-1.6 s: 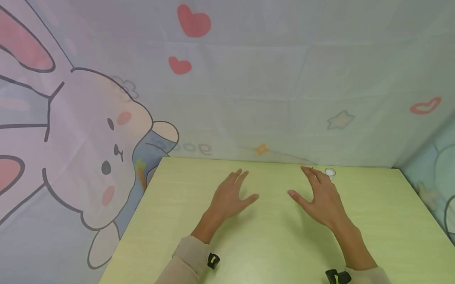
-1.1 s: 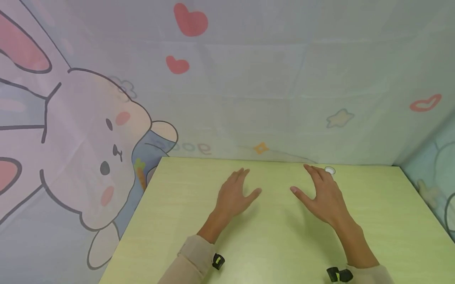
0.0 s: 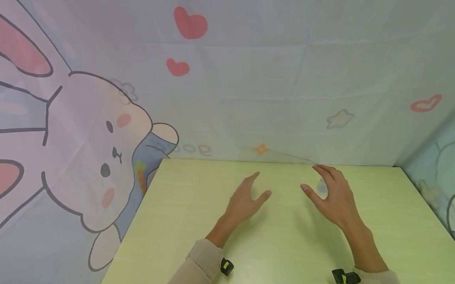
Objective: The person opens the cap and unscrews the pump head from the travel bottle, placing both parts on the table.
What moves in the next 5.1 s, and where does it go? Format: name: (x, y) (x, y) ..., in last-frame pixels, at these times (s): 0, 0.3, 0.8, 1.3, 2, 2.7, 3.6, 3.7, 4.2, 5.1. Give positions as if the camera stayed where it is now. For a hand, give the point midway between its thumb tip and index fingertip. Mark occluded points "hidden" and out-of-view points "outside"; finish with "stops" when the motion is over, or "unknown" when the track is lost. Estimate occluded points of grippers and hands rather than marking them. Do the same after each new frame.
small clear travel bottle with white pump head: (323, 185) (323, 185) (323, 185) (323, 185) (323, 185) (323, 185) (323, 185) (323, 185) (339, 183) (339, 183)
left hand: (261, 178) (268, 176) (274, 177) (279, 179) (293, 177) (301, 175) (310, 175) (311, 176) (313, 176) (316, 176)
right hand: (301, 175) (305, 175) (314, 174) (324, 174) (330, 172) (329, 174) (325, 176) stops

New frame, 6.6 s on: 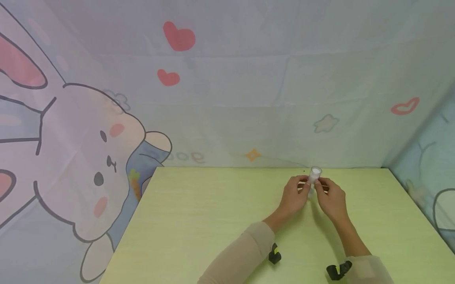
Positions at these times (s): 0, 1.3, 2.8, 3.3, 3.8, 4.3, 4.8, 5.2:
small clear travel bottle with white pump head: (314, 180) (299, 180) (272, 183) (265, 188) (262, 191) stops
clear plastic bottle cap: (316, 172) (301, 171) (273, 175) (266, 180) (262, 184) stops
left hand: (303, 177) (290, 178) (267, 181) (260, 186) stops
right hand: (310, 177) (296, 177) (271, 180) (263, 185) (260, 188) (259, 189) (265, 186) (262, 184)

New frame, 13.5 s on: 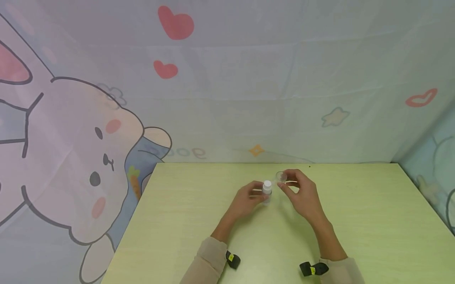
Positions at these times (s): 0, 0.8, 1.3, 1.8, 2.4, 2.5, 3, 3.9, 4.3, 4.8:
clear plastic bottle cap: (281, 177) (281, 180) (281, 182) (281, 183) (280, 184) (280, 185) (279, 187) (279, 190) (278, 193) (277, 195)
right hand: (276, 177) (276, 179) (275, 180) (275, 182) (275, 183) (275, 184) (275, 185) (274, 188) (273, 190) (273, 192)

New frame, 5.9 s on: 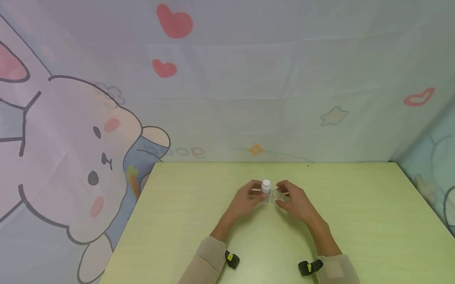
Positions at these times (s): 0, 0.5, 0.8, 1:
right hand: (272, 190) (272, 185) (270, 183) (268, 182)

